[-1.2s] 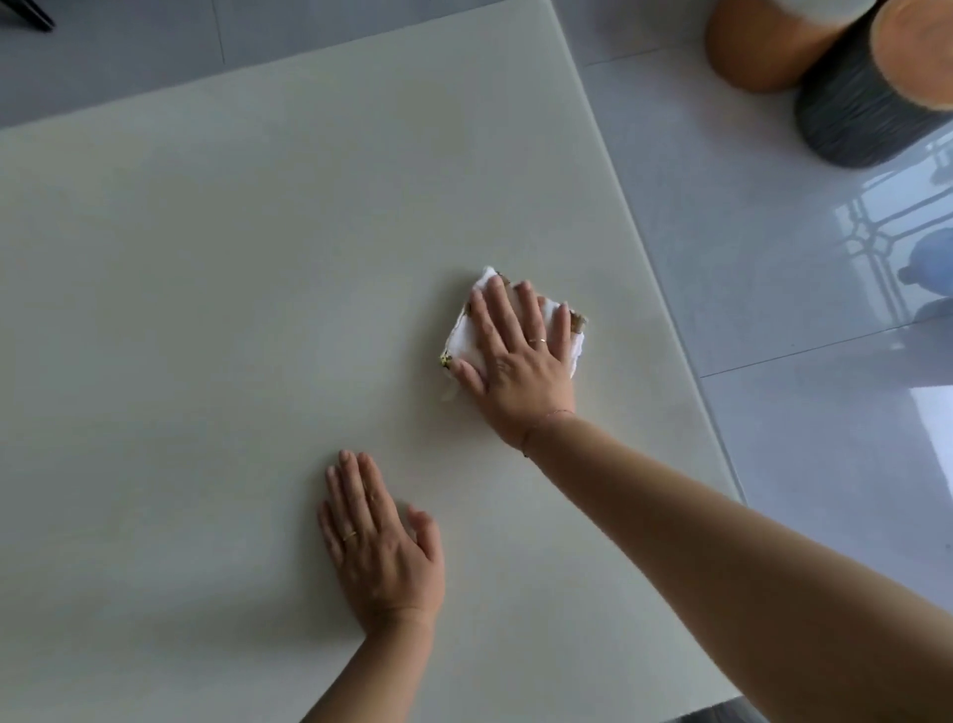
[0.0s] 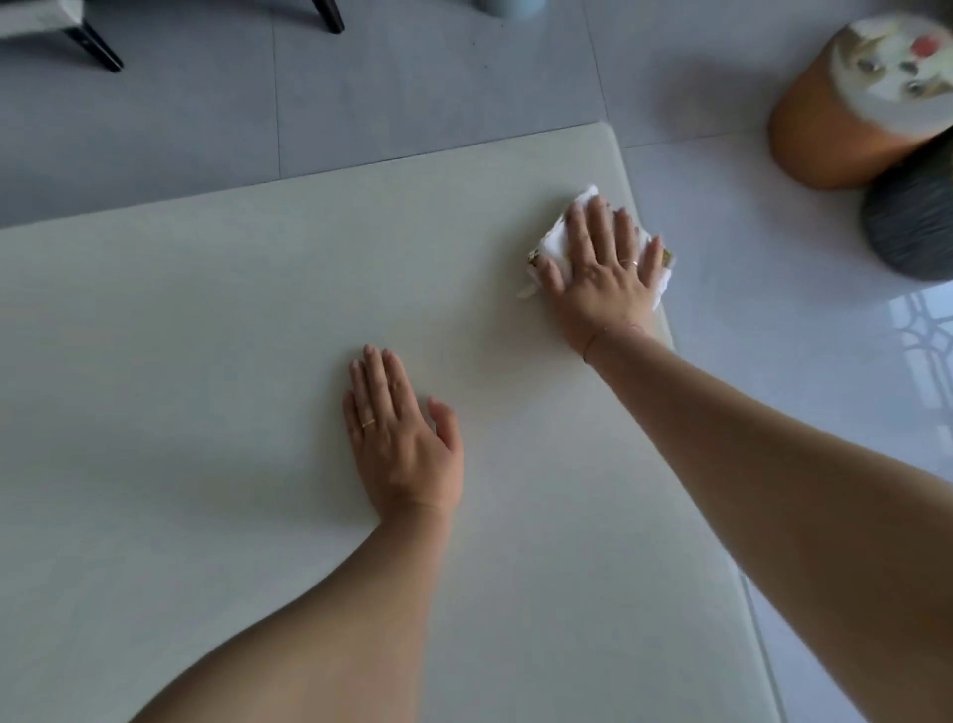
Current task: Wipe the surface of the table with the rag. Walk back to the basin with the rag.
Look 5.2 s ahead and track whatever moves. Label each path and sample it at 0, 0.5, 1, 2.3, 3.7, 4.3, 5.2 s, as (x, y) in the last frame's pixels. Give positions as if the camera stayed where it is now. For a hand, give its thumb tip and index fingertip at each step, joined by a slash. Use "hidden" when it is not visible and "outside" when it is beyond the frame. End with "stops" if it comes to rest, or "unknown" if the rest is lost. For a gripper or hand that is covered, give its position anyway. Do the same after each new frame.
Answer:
white patterned rag: (599, 253) (579, 186) (596, 145) (662, 425) outside outside outside
left hand: (424, 400)/(381, 358) (425, 398)/(382, 357) (425, 400)/(384, 358) (427, 403)/(382, 355) (544, 672)/(510, 595) (551, 682)/(517, 598) outside
right hand: (546, 256)/(580, 202) (528, 184)/(562, 136) (553, 148)/(598, 105) (610, 434)/(649, 374) outside/(736, 685) outside outside

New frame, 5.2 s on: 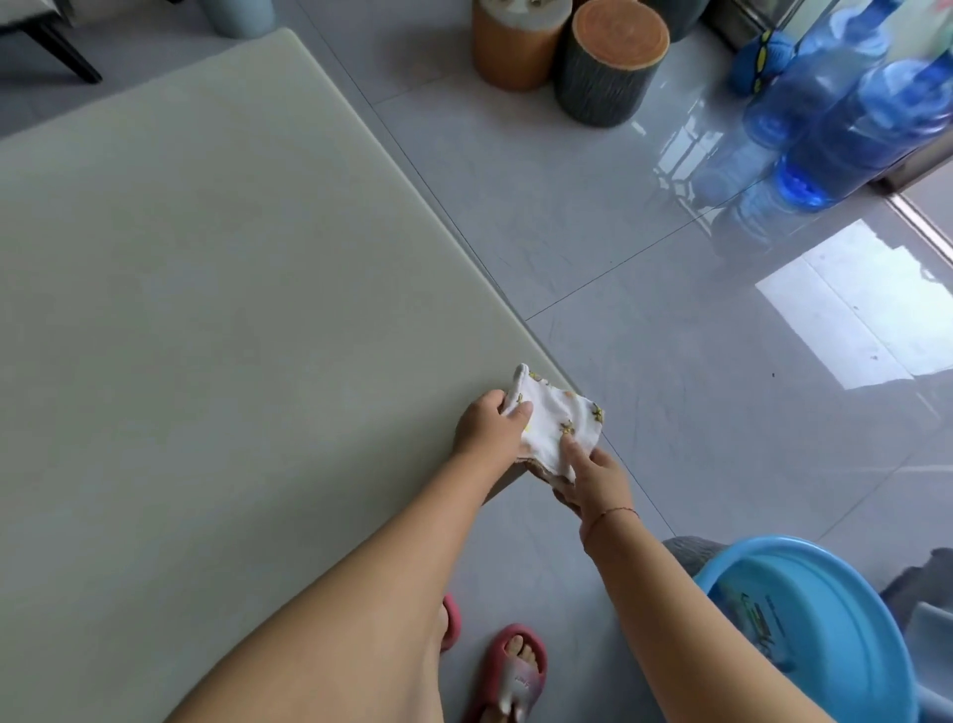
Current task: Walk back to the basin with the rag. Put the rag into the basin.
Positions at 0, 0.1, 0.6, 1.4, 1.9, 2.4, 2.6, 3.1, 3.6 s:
white patterned rag: (552, 425) (553, 425) (852, 387) hidden outside outside outside outside outside
left hand: (524, 401)/(516, 420) (524, 398)/(518, 420) (784, 276)/(793, 374) unknown
right hand: (562, 438)/(552, 449) (573, 429)/(565, 436) (929, 422)/(899, 394) unknown

